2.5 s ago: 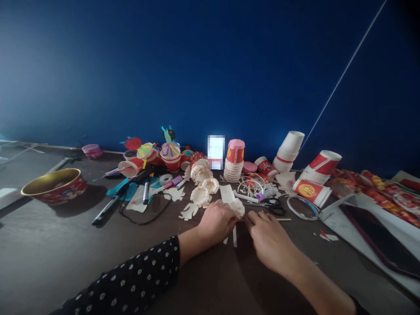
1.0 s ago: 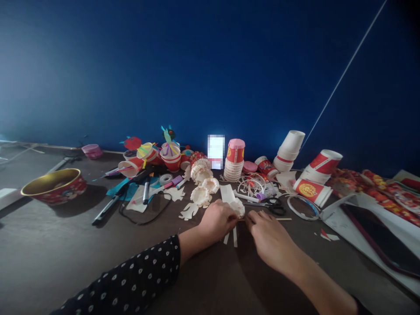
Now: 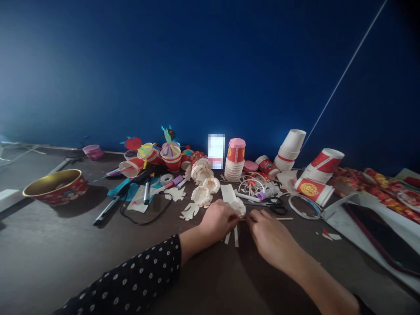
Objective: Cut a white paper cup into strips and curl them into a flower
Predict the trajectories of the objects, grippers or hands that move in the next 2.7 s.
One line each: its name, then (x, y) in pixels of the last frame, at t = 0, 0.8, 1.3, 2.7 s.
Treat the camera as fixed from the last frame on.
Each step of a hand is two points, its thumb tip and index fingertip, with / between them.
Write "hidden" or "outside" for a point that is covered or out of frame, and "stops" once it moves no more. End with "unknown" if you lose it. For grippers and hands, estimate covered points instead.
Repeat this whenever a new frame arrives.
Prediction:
right hand: (255, 226)/(247, 227) (253, 224)/(247, 226) (254, 224)/(247, 227) (250, 216)/(244, 221)

